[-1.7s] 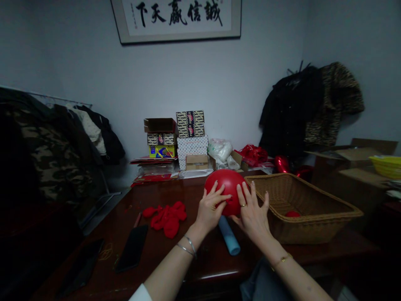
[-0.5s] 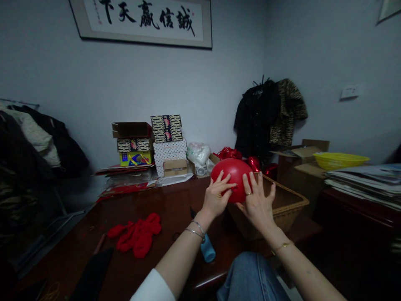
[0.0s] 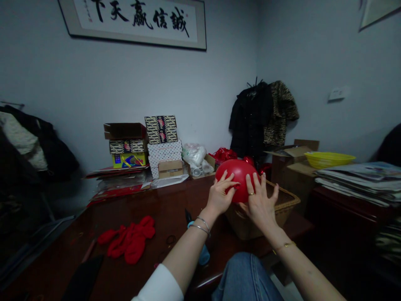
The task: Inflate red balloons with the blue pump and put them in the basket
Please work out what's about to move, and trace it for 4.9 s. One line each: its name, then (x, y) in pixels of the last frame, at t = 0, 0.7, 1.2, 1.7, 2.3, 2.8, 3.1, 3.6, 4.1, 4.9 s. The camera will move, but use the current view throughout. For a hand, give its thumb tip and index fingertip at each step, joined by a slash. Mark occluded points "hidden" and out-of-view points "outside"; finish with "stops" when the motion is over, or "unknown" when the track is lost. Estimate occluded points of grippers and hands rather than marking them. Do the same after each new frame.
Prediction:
red balloon: (236, 180) (247, 185) (244, 196) (240, 198) stops
left hand: (235, 188)/(240, 185) (247, 192)/(250, 182) (237, 191)/(237, 178) (230, 197)/(228, 181) (200, 209)/(196, 193) (164, 231)/(159, 217) (155, 240)/(150, 226) (151, 241)/(150, 229) (149, 237)/(152, 232) (150, 242)/(158, 231)

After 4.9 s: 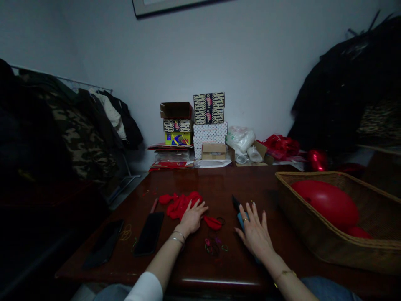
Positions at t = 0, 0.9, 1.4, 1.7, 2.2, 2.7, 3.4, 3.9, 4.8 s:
blue hand pump: (241, 222) (244, 223) (245, 223) (242, 222) (228, 228) stops
red balloon: (212, 222) (217, 223) (215, 221) (194, 196) (193, 198) (194, 198) stops
left hand: (202, 216)/(209, 208) (207, 218)/(208, 218) (206, 213)/(207, 215) (194, 204)/(197, 203) (189, 201)/(189, 199) (194, 200)/(194, 199) (200, 201)/(201, 200) (202, 204)/(203, 202) (199, 204)/(204, 201)
right hand: (239, 226)/(241, 207) (242, 232)/(245, 213) (249, 235)/(249, 216) (248, 234)/(246, 214) (238, 241)/(228, 216) stops

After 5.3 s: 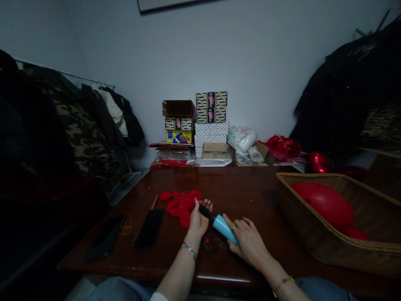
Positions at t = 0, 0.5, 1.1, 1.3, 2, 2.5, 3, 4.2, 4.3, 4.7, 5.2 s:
blue hand pump: (224, 228) (222, 229) (220, 231) (220, 231) (220, 234) (224, 236) (214, 226) (225, 237) (224, 237) (221, 235) (217, 225)
red balloon: (191, 199) (188, 199) (191, 198) (192, 197) (179, 186) (180, 187) (182, 189) (181, 190) (181, 190) (177, 191) (187, 191)
left hand: (197, 199)/(201, 202) (193, 197)/(200, 204) (196, 195)/(202, 201) (198, 195)/(204, 201) (186, 188)/(189, 193) (187, 188)/(191, 193) (192, 191)/(194, 198) (186, 191)/(193, 194) (187, 190)/(193, 193) (186, 192)/(190, 197) (198, 195)/(200, 200)
right hand: (233, 240)/(223, 214) (230, 241)/(223, 215) (225, 242)/(222, 219) (225, 240)/(222, 220) (229, 247)/(222, 224) (234, 250)/(225, 227) (223, 237)/(215, 216) (236, 252)/(227, 229) (236, 253)/(227, 229) (233, 249)/(224, 225) (226, 238)/(220, 216)

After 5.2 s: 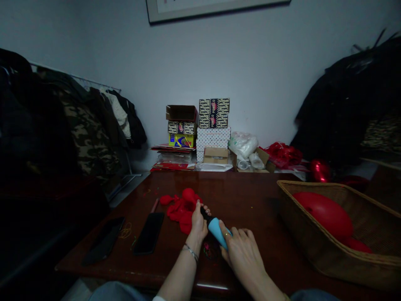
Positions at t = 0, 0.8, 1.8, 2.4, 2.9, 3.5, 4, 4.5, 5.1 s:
blue hand pump: (218, 232) (224, 245) (218, 233) (219, 239) (229, 249) (216, 232) (218, 237) (229, 251) (218, 237)
red balloon: (189, 196) (180, 195) (186, 195) (182, 196) (180, 191) (186, 193) (185, 193) (178, 193) (186, 196)
left hand: (199, 200)/(202, 205) (188, 196)/(191, 201) (197, 197)/(200, 204) (193, 197)/(196, 202) (190, 193)/(191, 199) (199, 197)/(200, 204) (195, 198)/(197, 204) (189, 194)/(190, 200) (199, 198)/(200, 206)
right hand: (227, 245)/(221, 222) (238, 262)/(228, 236) (228, 246)/(221, 223) (231, 254)/(223, 231) (242, 270)/(231, 240) (225, 245)/(218, 222) (228, 253)/(220, 229) (243, 272)/(233, 244) (228, 250)/(220, 228)

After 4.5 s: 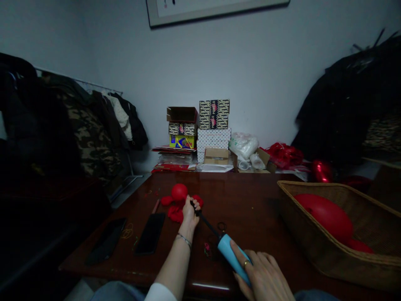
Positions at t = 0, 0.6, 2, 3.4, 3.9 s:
blue hand pump: (229, 251) (219, 236) (225, 248) (215, 234) (214, 236)
left hand: (190, 195)/(191, 200) (199, 198)/(200, 206) (191, 196)/(193, 203) (194, 200)/(198, 205) (193, 198)/(196, 205)
right hand: (243, 271)/(233, 244) (229, 250)/(220, 228) (237, 266)/(226, 239) (223, 248)/(218, 224) (223, 252)/(217, 229)

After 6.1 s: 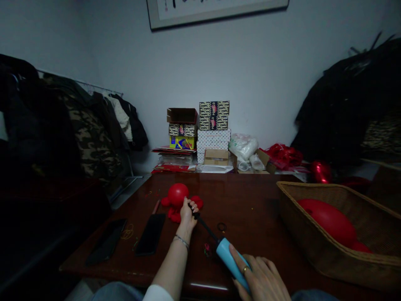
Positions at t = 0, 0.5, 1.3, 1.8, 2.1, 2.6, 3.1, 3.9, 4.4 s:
blue hand pump: (227, 255) (221, 241) (217, 243) (227, 254) (222, 245) (215, 235) (223, 249) (217, 240) (213, 237)
red balloon: (178, 195) (185, 194) (182, 193) (179, 191) (184, 193) (187, 196) (178, 195) (182, 195) (184, 195)
left hand: (188, 196)/(189, 203) (195, 196)/(198, 204) (191, 196)/(192, 203) (188, 194)/(189, 200) (193, 196)/(195, 203) (196, 199)/(199, 206) (188, 196)/(191, 201) (193, 197)/(196, 204) (193, 198)/(196, 205)
right hand: (242, 277)/(231, 248) (230, 255)/(222, 232) (228, 260)/(221, 234) (238, 274)/(230, 245) (231, 260)/(223, 235) (223, 248)/(217, 225) (235, 269)/(226, 243) (226, 255)/(220, 231) (222, 250)/(216, 228)

